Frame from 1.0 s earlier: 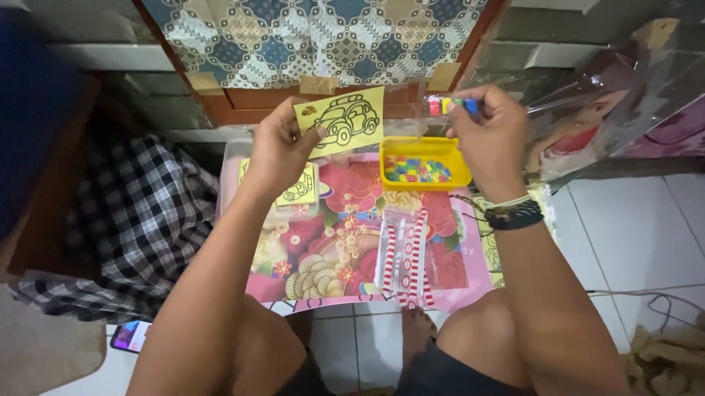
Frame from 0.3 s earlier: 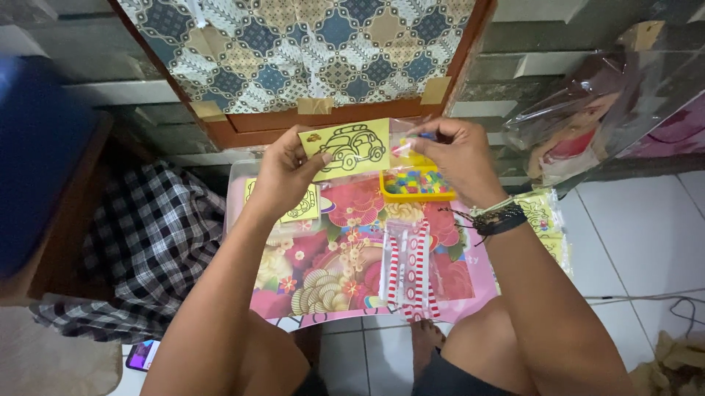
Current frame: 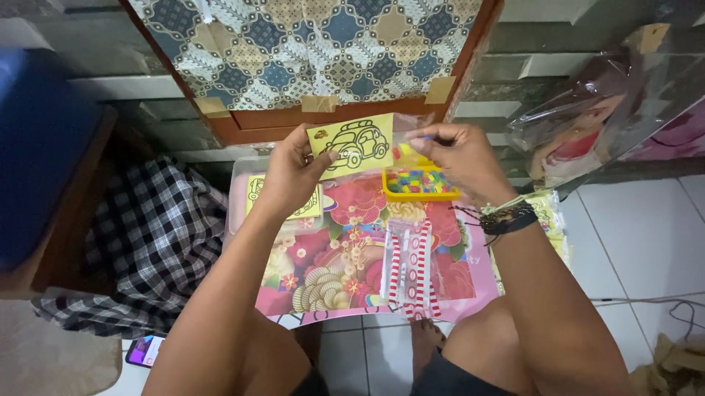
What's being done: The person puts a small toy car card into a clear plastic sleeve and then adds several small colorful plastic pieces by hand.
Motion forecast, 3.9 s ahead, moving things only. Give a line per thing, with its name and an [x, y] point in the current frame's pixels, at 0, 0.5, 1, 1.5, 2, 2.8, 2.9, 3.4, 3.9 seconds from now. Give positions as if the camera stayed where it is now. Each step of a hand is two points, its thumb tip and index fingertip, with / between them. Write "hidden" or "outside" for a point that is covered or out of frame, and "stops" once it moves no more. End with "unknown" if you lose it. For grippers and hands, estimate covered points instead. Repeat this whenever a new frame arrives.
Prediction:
yellow car card in clear plastic sleeve: [352, 145] [359, 150] [365, 158] [362, 158] [344, 148] [365, 167] [364, 167] [361, 158] [361, 156]
bunch of small colorful plastic pieces: [407, 150] [398, 155] [388, 160] [376, 166] [357, 154] [359, 154] [357, 158] [360, 161] [349, 163]
left hand: [339, 157]/[335, 135] [344, 161]/[341, 141] [352, 167]/[348, 153] [346, 166]/[342, 152] [341, 156]/[328, 142] [354, 170]/[347, 152] [352, 165]/[347, 150] [350, 167]/[343, 141] [348, 160]/[345, 141]
right hand: [413, 148]/[411, 136] [409, 151]/[412, 138] [401, 156]/[406, 144] [397, 158]/[403, 147] [402, 142]/[392, 153] [362, 211]/[361, 150] [365, 211]/[360, 158] [357, 207]/[364, 166] [360, 203]/[367, 162]

